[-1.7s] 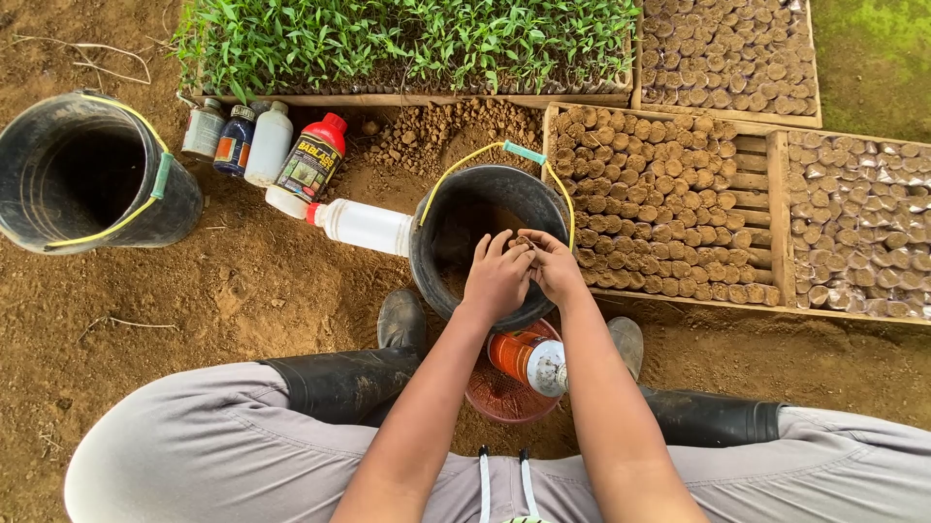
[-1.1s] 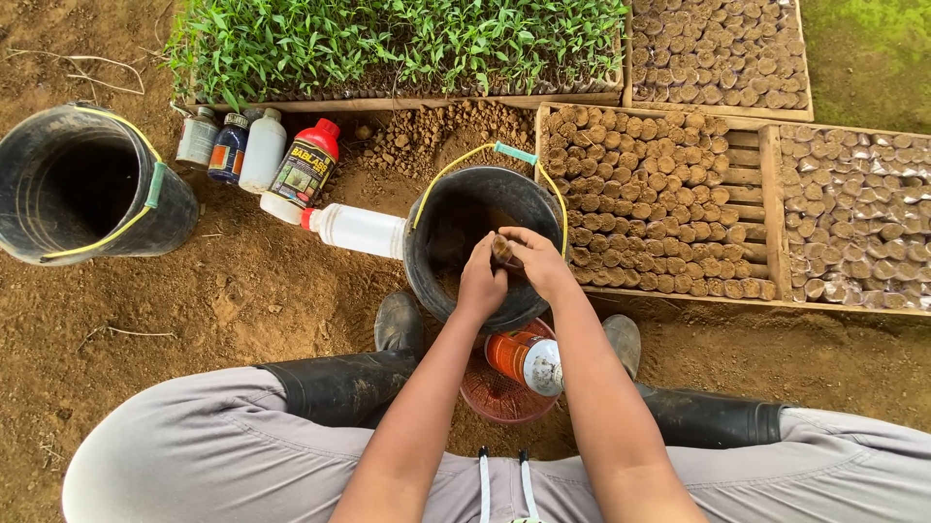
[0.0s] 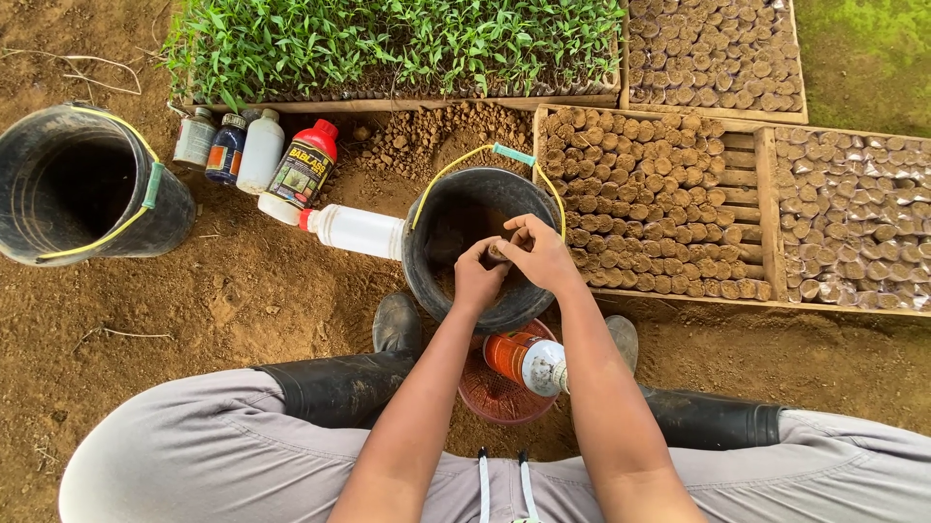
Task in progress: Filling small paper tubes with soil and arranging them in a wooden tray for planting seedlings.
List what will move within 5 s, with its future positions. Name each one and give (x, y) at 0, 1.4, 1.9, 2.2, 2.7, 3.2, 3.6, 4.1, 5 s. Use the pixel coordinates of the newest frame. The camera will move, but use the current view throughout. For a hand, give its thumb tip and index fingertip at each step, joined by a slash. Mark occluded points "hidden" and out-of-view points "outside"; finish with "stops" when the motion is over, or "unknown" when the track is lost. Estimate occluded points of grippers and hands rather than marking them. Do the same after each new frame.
left hand: (505, 258)/(497, 239) (509, 255)/(500, 238) (504, 255)/(496, 239) (501, 255)/(496, 240) (500, 251)/(498, 239) (499, 251)/(492, 233) (497, 243)/(482, 226) (504, 247)/(485, 226) (501, 252)/(486, 235)
right hand: (507, 245)/(507, 229) (507, 229)/(496, 254) (501, 229)/(498, 251) (501, 230)/(502, 253) (498, 232)/(502, 254) (495, 231)/(488, 251) (497, 264)/(499, 254) (471, 297)/(481, 277) (518, 238)/(512, 233)

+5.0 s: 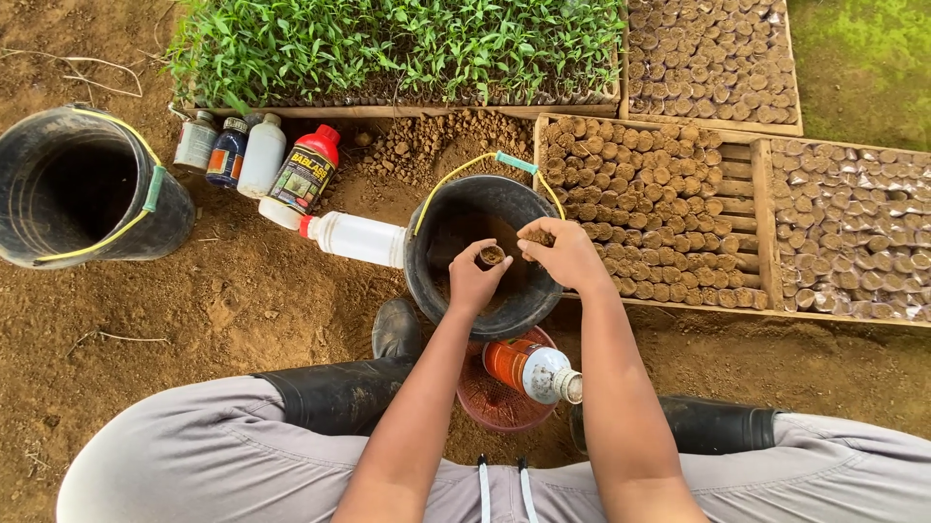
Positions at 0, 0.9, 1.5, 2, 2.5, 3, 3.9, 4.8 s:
left hand: (508, 258)/(493, 241) (503, 270)/(507, 249) (510, 266)/(505, 245) (510, 255)/(514, 246) (512, 263)/(512, 246) (515, 263)/(512, 247) (514, 263)/(516, 248) (504, 242)/(505, 242)
right hand: (527, 246)/(521, 240) (508, 255)/(500, 251) (512, 242)/(507, 237) (496, 248)/(504, 232) (495, 249)/(500, 232) (500, 240)/(501, 230) (496, 248)/(501, 233) (523, 229)/(516, 226)

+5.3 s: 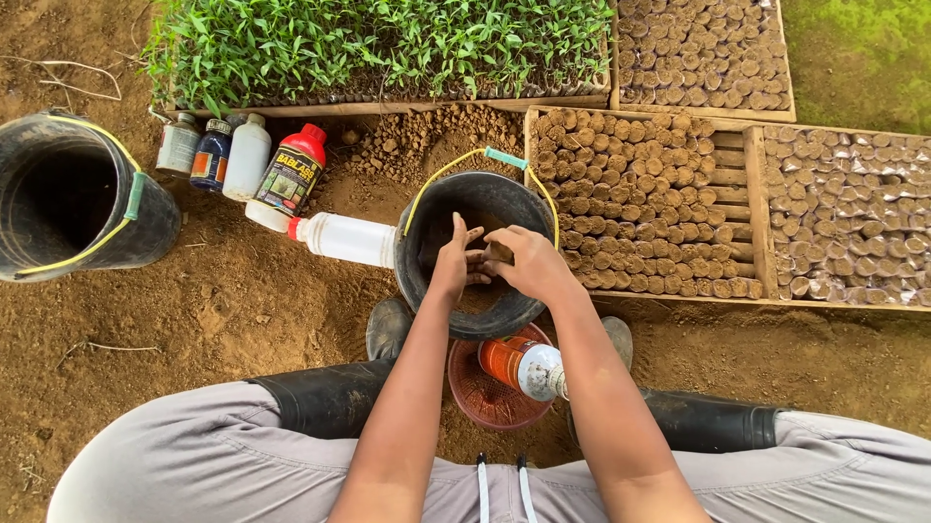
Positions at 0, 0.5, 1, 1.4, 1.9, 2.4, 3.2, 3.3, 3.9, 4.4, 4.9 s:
small soil-filled tube: (490, 257) (521, 251) (620, 237) (702, 258) (746, 262) (733, 264) (746, 256) (742, 261) (732, 268) (732, 258) (732, 258)
left hand: (454, 215)/(481, 230) (489, 213)/(517, 228) (559, 232)/(558, 232) (551, 280)/(511, 255) (551, 278)/(505, 255) (551, 276)/(511, 250) (548, 281)/(507, 254) (548, 281)/(507, 255) (550, 278)/(507, 252) (549, 276)/(507, 252) (513, 281)/(488, 274)
right hand: (491, 264)/(487, 241) (522, 259)/(518, 244) (590, 255)/(589, 242) (672, 277)/(674, 268) (718, 280)/(716, 271) (717, 292)/(701, 271) (729, 279)/(721, 261) (733, 283)/(725, 262) (713, 275)/(713, 278) (723, 269)/(726, 273) (576, 180)/(575, 179)

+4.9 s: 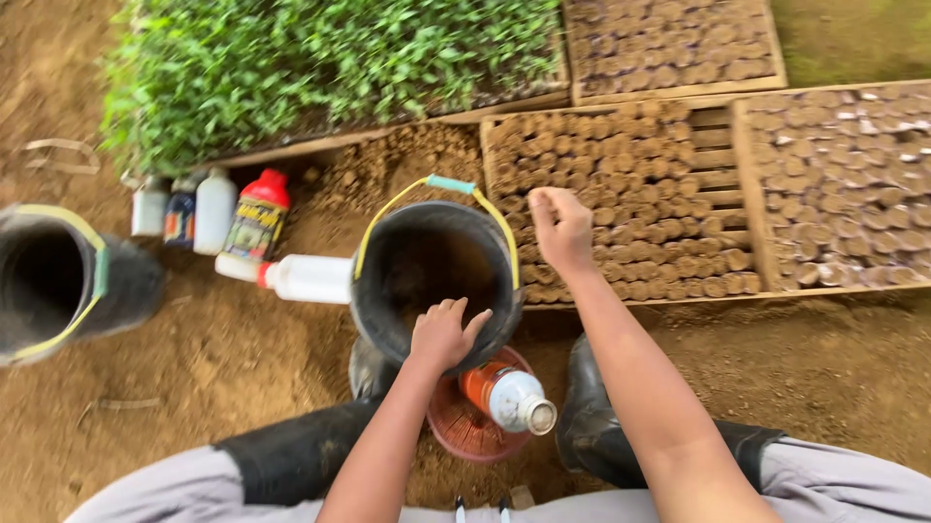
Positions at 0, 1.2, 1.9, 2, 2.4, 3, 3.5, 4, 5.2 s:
small soil-filled tube: hidden hidden (436, 269) (435, 273) (442, 294) (453, 265) (451, 262) (450, 267) (434, 280)
left hand: (485, 313)/(462, 303) (459, 343)/(453, 337) (392, 278)/(417, 276) (421, 282)/(408, 269) (431, 290)/(416, 270) (466, 308)/(449, 286) (467, 306)/(455, 281) (463, 305)/(451, 288) (431, 329)/(432, 293)
right hand: (532, 196)/(532, 195) (386, 285)/(397, 281) (455, 271)/(450, 278) (452, 280)/(448, 285) (448, 281)/(447, 260) (467, 257)/(476, 241) (466, 257)/(473, 241) (463, 258)/(469, 243) (446, 295)/(448, 285)

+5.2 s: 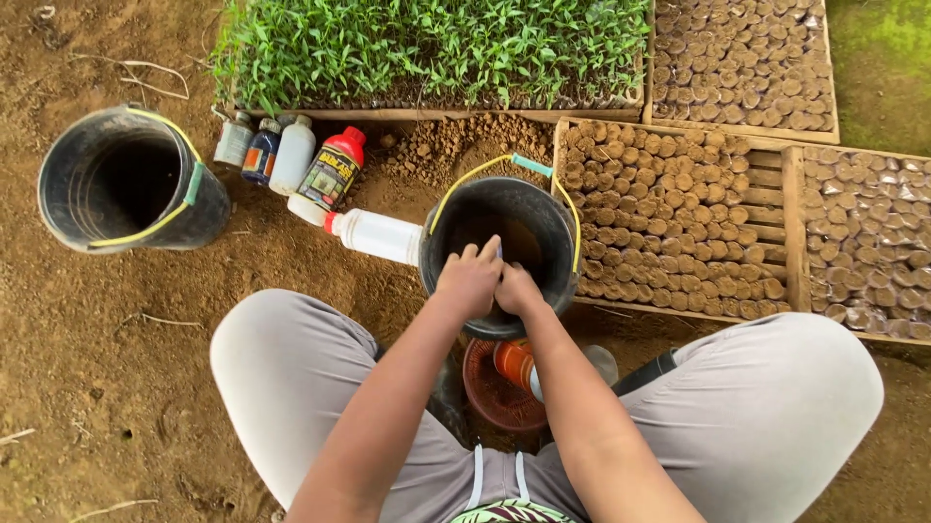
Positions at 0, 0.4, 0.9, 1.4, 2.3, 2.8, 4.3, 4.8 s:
left hand: (485, 293)/(492, 262) (490, 280)/(489, 254) (504, 287)/(500, 259) (493, 279)/(489, 251) stops
right hand: (493, 276)/(494, 270) (492, 288)/(496, 277) (495, 285)/(492, 276) (499, 307)/(492, 304) (513, 252)/(509, 243) (519, 253)/(505, 241) (511, 256)/(505, 250) (507, 252)/(501, 239)

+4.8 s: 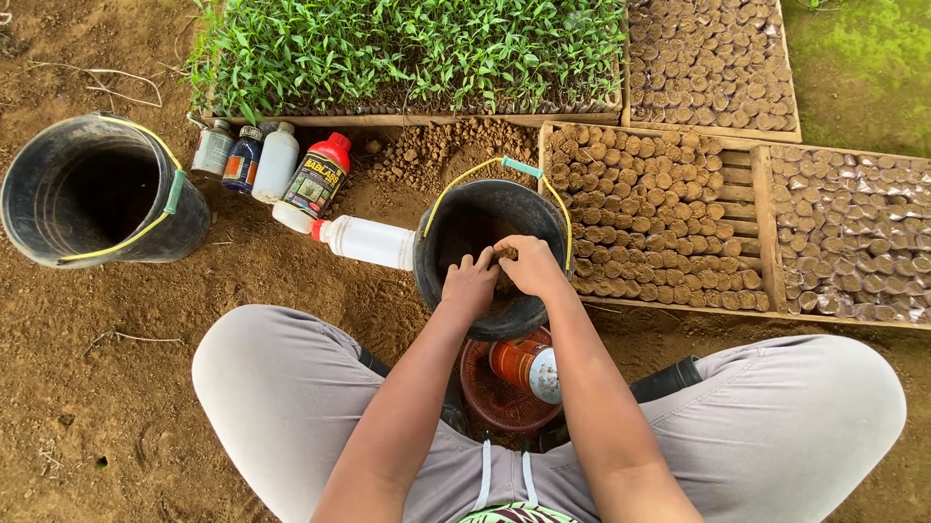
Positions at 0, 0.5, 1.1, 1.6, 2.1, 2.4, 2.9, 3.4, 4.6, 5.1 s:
small soil-filled tube: (496, 261) (496, 261) (497, 259) (486, 254) (486, 256) (490, 259) (489, 257) (493, 256) (504, 247) (485, 242)
left hand: (482, 286)/(492, 273) (480, 289)/(494, 269) (483, 284)/(493, 268) (475, 291)/(482, 268) (473, 292)/(482, 271) (474, 288)/(485, 271) (478, 285)/(488, 269) (477, 285)/(487, 268) (522, 267)/(492, 239) (497, 243)/(490, 232)
right hand: (505, 262)/(498, 250) (512, 263)/(497, 248) (512, 271)/(500, 265) (496, 304)/(500, 296) (492, 309)/(486, 306) (504, 257)/(497, 251) (497, 256)/(484, 242) (515, 255)/(495, 248) (513, 249)/(509, 241) (505, 247)/(502, 232)

